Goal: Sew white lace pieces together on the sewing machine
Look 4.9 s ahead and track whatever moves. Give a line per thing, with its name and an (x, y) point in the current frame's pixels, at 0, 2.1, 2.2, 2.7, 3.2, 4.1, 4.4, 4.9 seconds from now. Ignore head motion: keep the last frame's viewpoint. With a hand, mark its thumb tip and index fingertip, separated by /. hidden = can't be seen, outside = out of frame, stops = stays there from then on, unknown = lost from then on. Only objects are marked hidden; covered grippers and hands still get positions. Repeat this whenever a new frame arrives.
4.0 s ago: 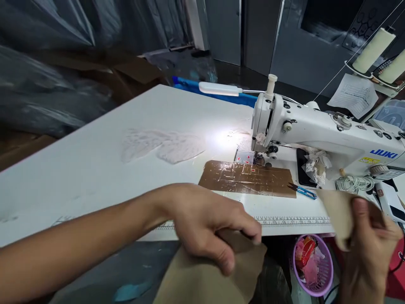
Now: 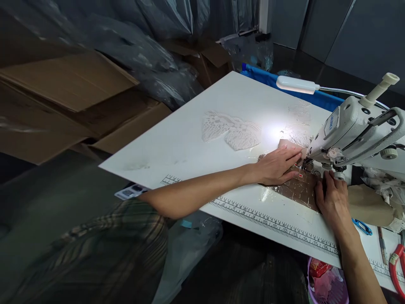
tan fabric piece, rounded: (368, 205) (368, 205) (368, 205) (368, 205) (368, 205) (395, 221) (378, 217) (362, 216)
tan fabric piece, angular with seam: (292, 150) (297, 147) (297, 147) (297, 147) (288, 151) (287, 153) (288, 152) (281, 156)
white fringed lace piece: hidden (298, 203) (298, 203) (302, 193) stops
blue thread snips: (361, 225) (361, 225) (361, 225) (361, 225) (361, 225) (361, 225) (360, 226) (366, 255)
left hand: (298, 171)/(304, 155) (294, 212)/(295, 215) (297, 190)/(302, 192) (294, 170)/(300, 169) (286, 159)/(279, 163) (286, 158)/(284, 157) (285, 159)/(283, 150) (286, 154)/(282, 142)
right hand: (318, 181)/(319, 174) (309, 186)/(298, 183) (304, 188)/(300, 181) (315, 180)/(313, 186) (311, 180)/(312, 188) (351, 208)/(345, 199) (357, 225)/(354, 225) (355, 250)/(347, 240)

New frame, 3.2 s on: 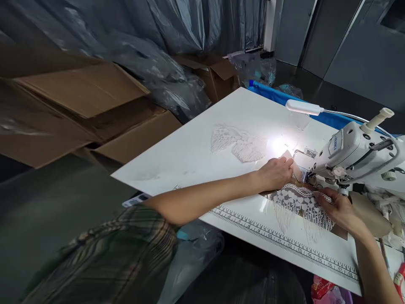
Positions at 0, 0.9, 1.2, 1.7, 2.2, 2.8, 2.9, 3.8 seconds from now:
tan fabric piece, rounded: (370, 215) (400, 240) (385, 236) (373, 235) stops
tan fabric piece, angular with seam: (292, 165) (292, 167) (293, 166) (286, 170) (278, 176) (255, 220) (251, 233) (209, 192)
blue thread snips: (367, 245) (367, 245) (363, 242) (370, 271) (307, 190) (302, 194) (288, 208) (335, 200)
left hand: (290, 172)/(283, 176) (290, 171)/(288, 170) (290, 172)/(287, 163) (290, 166)/(286, 155) (284, 167)/(282, 155) (270, 210)/(276, 193) (270, 220)/(271, 207) (250, 168)/(253, 164)
right hand: (315, 194)/(315, 201) (354, 223)/(347, 214) (360, 241)/(358, 242) (360, 269)/(352, 257) (307, 195)/(308, 182) (302, 194)/(293, 200) (293, 198)/(287, 222) (333, 199)/(331, 201)

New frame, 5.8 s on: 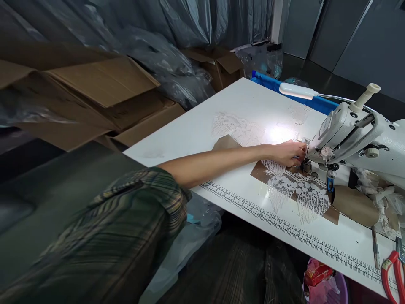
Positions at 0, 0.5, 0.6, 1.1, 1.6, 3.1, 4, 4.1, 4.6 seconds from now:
tan fabric piece, angular with seam: (227, 144) (227, 144) (227, 144) (227, 144) (227, 144) (227, 144) (227, 144) (227, 144) (234, 150)
white fringed lace piece: (297, 187) (297, 189) (297, 189) (285, 185) (288, 192) (284, 188) (294, 195) (296, 197) (300, 185)
left hand: (300, 164)/(298, 166) (298, 156)/(300, 156) (297, 150)/(300, 150) (287, 154)/(285, 158) (299, 159)/(300, 160) (291, 163)/(294, 171) (272, 173)/(272, 162) (252, 163)/(246, 147) (230, 139)/(236, 127)

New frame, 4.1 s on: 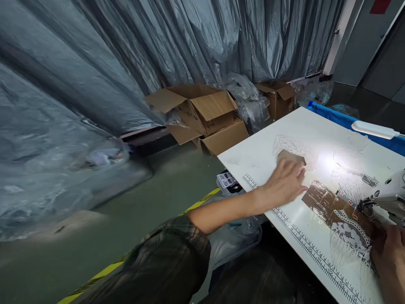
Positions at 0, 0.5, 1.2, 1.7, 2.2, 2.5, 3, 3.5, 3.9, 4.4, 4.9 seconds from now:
tan fabric piece, angular with seam: (291, 160) (292, 170) (349, 215) (345, 238) (334, 234) stops
white fringed lace piece: (351, 241) (365, 230) (383, 262) stops
left hand: (308, 188)/(303, 171) (289, 160)/(295, 150) (340, 228)/(348, 223) (325, 237)/(310, 224) (315, 233)/(323, 238) (317, 235)/(324, 235) (319, 240)/(324, 238) stops
right hand: (380, 234)/(377, 230) (338, 239)/(333, 230) (340, 231)/(349, 213) (338, 251)/(343, 239) unknown

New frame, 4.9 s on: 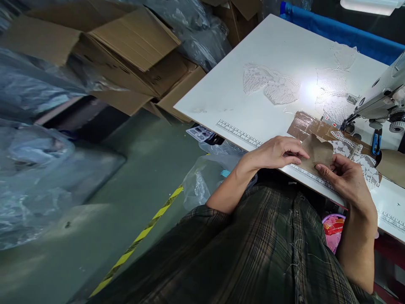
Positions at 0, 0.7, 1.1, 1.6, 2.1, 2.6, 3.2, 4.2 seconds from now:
left hand: (303, 162)/(308, 160) (302, 161)/(308, 160) (302, 161)/(307, 161) (301, 161)/(308, 160) (301, 160)/(308, 160) (299, 153)/(302, 153) (297, 163)/(300, 161) (299, 163)/(300, 160)

